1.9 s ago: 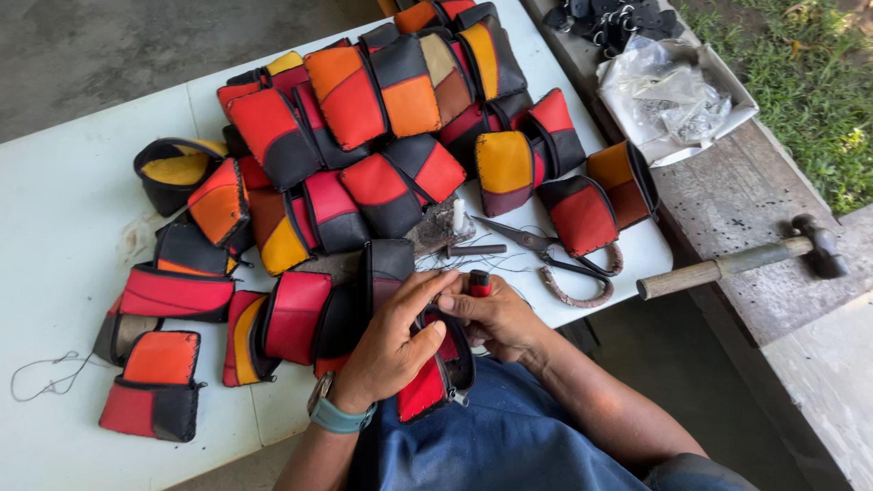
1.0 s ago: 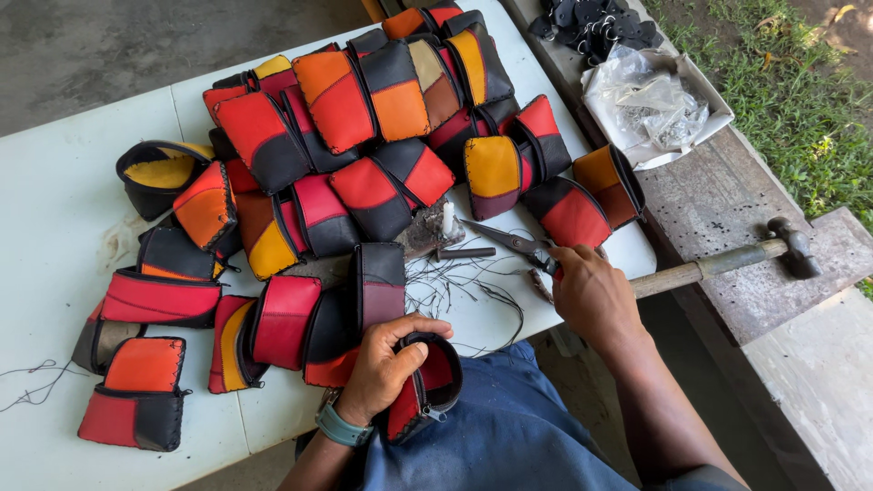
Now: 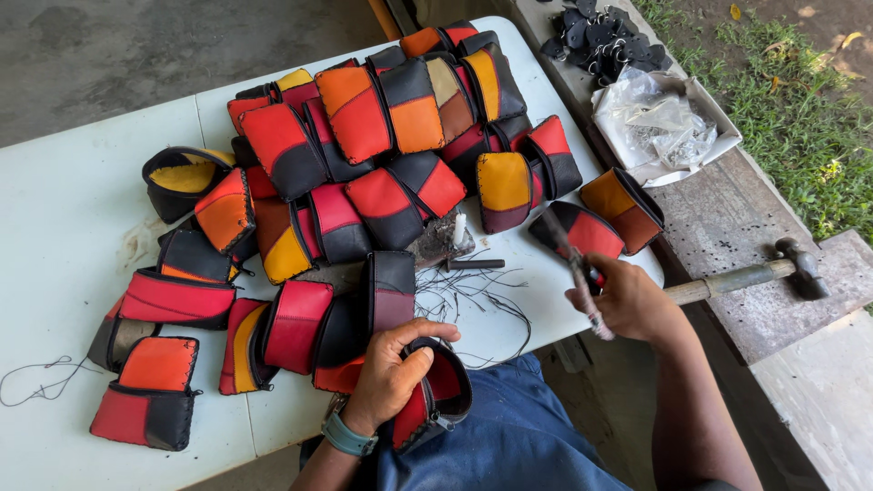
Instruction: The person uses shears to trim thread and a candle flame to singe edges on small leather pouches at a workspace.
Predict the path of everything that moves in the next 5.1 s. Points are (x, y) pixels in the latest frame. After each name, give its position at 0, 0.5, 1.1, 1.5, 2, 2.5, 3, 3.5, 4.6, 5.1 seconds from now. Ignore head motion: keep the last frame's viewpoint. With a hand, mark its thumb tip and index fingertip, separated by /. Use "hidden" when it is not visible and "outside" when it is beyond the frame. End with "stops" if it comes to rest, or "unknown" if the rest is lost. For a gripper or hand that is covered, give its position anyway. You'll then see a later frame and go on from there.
red and black leather zip pouch: (430, 396) (409, 352) (408, 340) (412, 340) (415, 339) (394, 426) (402, 390) (391, 342) (388, 223) (412, 215)
red lighter: (595, 278) (606, 298) (529, 327) (522, 324) (524, 326) (570, 298) (517, 290) (498, 244) (481, 212) (476, 209)
metal shears with wrapped handles: (577, 270) (593, 276) (515, 325) (510, 321) (510, 324) (550, 294) (499, 299) (486, 299) stops
left hand: (425, 353)/(454, 336) (405, 303)/(434, 267) (412, 294)/(449, 242) (414, 295)/(453, 243) (417, 298)/(454, 246) (434, 380)/(480, 317) (426, 337)/(442, 302) (408, 277)/(405, 232) (367, 175)/(372, 175) (392, 166)/(403, 169)
right hand: (566, 298)/(576, 281) (562, 328)/(577, 311) (500, 356)/(535, 346) (493, 352)/(522, 343) (496, 355)/(529, 345) (543, 326)/(553, 300) (511, 326)/(513, 284) (482, 257)/(499, 238) (471, 229)/(483, 213) (471, 228)/(485, 216)

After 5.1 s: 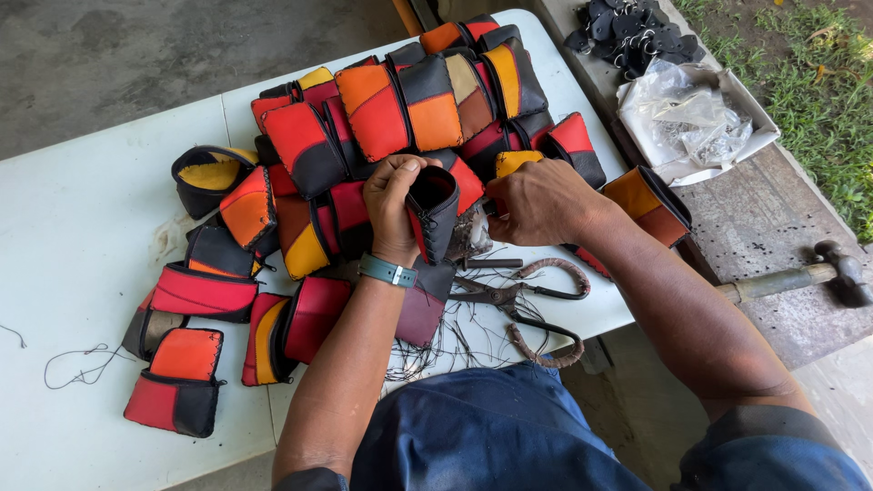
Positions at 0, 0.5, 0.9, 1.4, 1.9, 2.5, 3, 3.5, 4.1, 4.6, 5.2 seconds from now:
red and black leather zip pouch: (431, 211) (433, 211) (433, 212) (432, 211) (435, 211) (435, 211) (434, 212) (421, 230) (418, 293) (425, 321) (425, 319)
red lighter: (496, 206) (493, 208) (494, 206) (504, 205) (497, 207) (495, 208) (499, 208) (548, 223) (548, 309) (513, 283) (519, 236)
left hand: (411, 163)/(422, 165) (414, 162)/(427, 167) (414, 163)/(427, 166) (412, 162)/(426, 165) (415, 162)/(431, 164) (413, 162)/(431, 164) (411, 163)/(431, 164) (396, 178)/(417, 180) (394, 242)/(397, 216) (404, 276)/(395, 245) (407, 278)/(401, 249)
right hand: (491, 225)/(506, 213) (490, 227)/(499, 188) (493, 222)/(501, 181) (489, 225)/(503, 189) (497, 222)/(498, 177) (499, 222)/(495, 178) (492, 229)/(499, 177) (541, 240)/(545, 208) (502, 302)/(519, 298) (523, 301)/(503, 271) (524, 237)/(528, 236)

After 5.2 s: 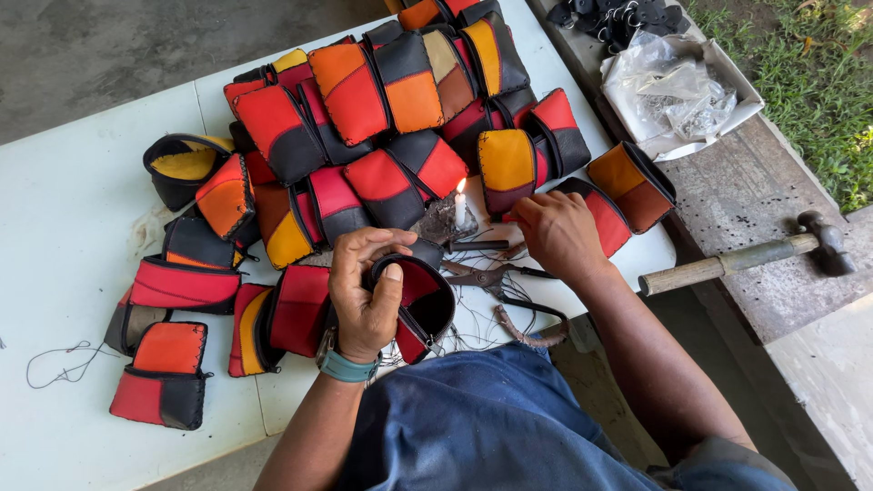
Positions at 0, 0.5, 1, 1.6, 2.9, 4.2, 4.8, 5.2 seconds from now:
red and black leather zip pouch: (416, 304) (420, 313) (423, 313) (454, 359) (469, 374) (465, 353) (460, 342) (456, 348)
short metal punch rod: (479, 245) (463, 252) (557, 282) (515, 350) (534, 341) (525, 301) (534, 287) (514, 298)
left hand: (396, 263)/(389, 234) (400, 276)/(372, 236) (403, 278)/(375, 237) (410, 307)/(442, 300) (462, 366)/(461, 356) (464, 337)/(460, 323) (462, 325)/(454, 318) (458, 330)/(449, 323)
right hand: (517, 219)/(521, 218) (484, 255)/(475, 238) (530, 300)/(532, 285) (485, 395)/(466, 369) (488, 356)/(509, 352) (488, 340)/(483, 325) (499, 318)/(477, 285) (485, 334)/(473, 315)

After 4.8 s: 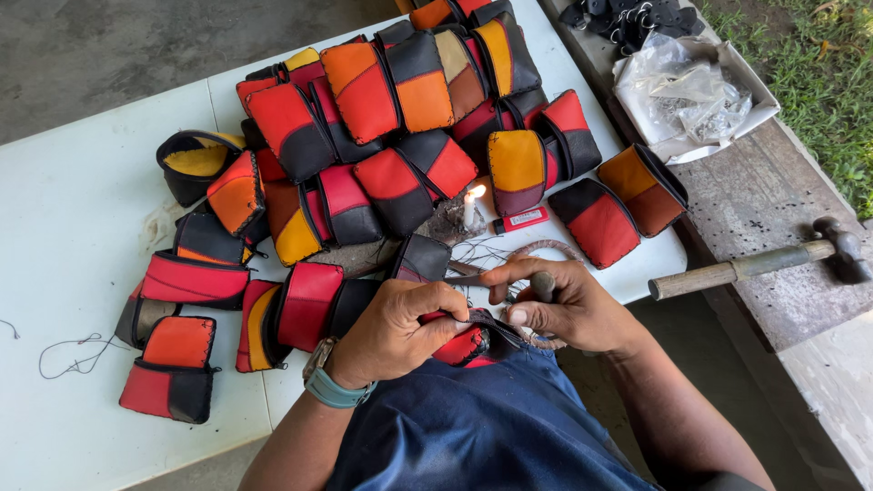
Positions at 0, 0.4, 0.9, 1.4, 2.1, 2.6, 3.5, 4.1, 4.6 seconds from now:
red and black leather zip pouch: (467, 341) (462, 346) (471, 332) (480, 339) (468, 347) (470, 344) (452, 333) (464, 328) (454, 302)
short metal punch rod: (542, 285) (521, 295) (504, 284) (531, 269) (511, 289) (543, 274) (494, 288) (533, 271) (507, 248)
left hand: (468, 324)/(460, 316) (464, 328)/(456, 321) (467, 314)/(461, 301) (465, 320)/(480, 308) (466, 329)/(455, 318) (458, 323)/(469, 314) (449, 322)/(445, 306) (460, 310)/(458, 303) (452, 284)/(446, 277)
right hand: (505, 317)/(484, 284) (491, 333)/(480, 314) (486, 302)/(484, 298) (499, 289)/(490, 286) (482, 327)/(474, 311) (503, 322)/(483, 278) (474, 311)/(479, 309) (510, 314)/(479, 262) (497, 274)/(482, 261)

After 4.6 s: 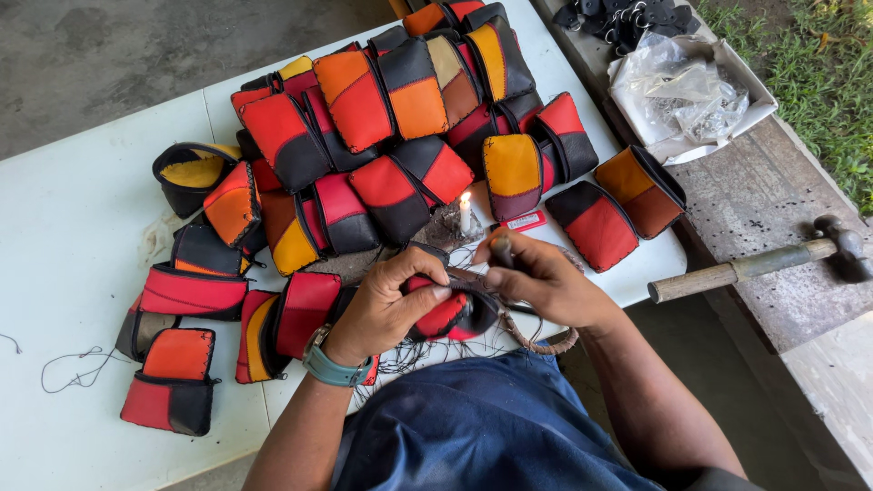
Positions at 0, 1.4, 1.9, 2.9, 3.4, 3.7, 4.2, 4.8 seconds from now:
red and black leather zip pouch: (447, 310) (444, 239) (443, 237) (449, 237) (450, 236) (446, 234) (448, 252) (456, 303)
short metal punch rod: (501, 254) (541, 231) (541, 233) (540, 239) (537, 243) (536, 243) (540, 236) (497, 281)
left hand: (445, 291)/(438, 284) (435, 219)/(431, 213) (434, 218)/(430, 211) (447, 215)/(440, 207) (447, 213)/(440, 206) (441, 212)/(435, 204) (445, 240)/(438, 236) (444, 299)/(450, 299)
right hand: (490, 280)/(476, 267) (535, 250)/(527, 207) (536, 251)/(527, 208) (534, 256)/(522, 214) (532, 259)/(520, 219) (533, 260)/(519, 220) (535, 248)/(523, 217) (516, 314)/(481, 278)

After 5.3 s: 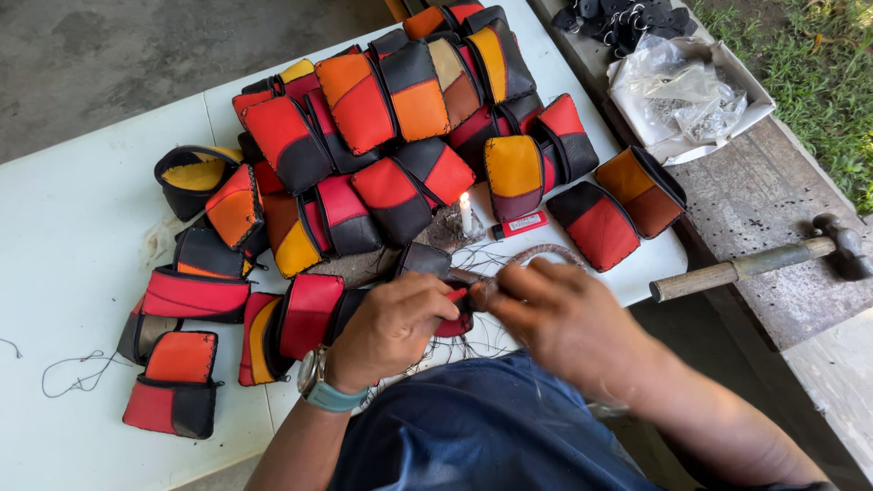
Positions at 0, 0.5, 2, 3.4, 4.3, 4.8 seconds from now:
red and black leather zip pouch: (450, 310) (436, 296) (460, 361) (216, 177) (231, 137) (212, 154)
short metal punch rod: (484, 293) (501, 287) (524, 325) (540, 299) (500, 300) (480, 301)
grey and maroon leather pouch: (424, 262) (424, 262) (424, 262) (424, 262) (415, 274) (438, 293)
left hand: (438, 313)/(448, 312) (421, 314)/(422, 313) (443, 340)/(468, 321) (218, 197)/(211, 195) (247, 156)/(235, 144) (286, 247)/(286, 235)
right hand: (506, 326)/(485, 288) (525, 309)/(516, 288) (501, 351)/(540, 347) (520, 308)/(491, 305) (412, 330)/(402, 304) (458, 339)/(467, 315)

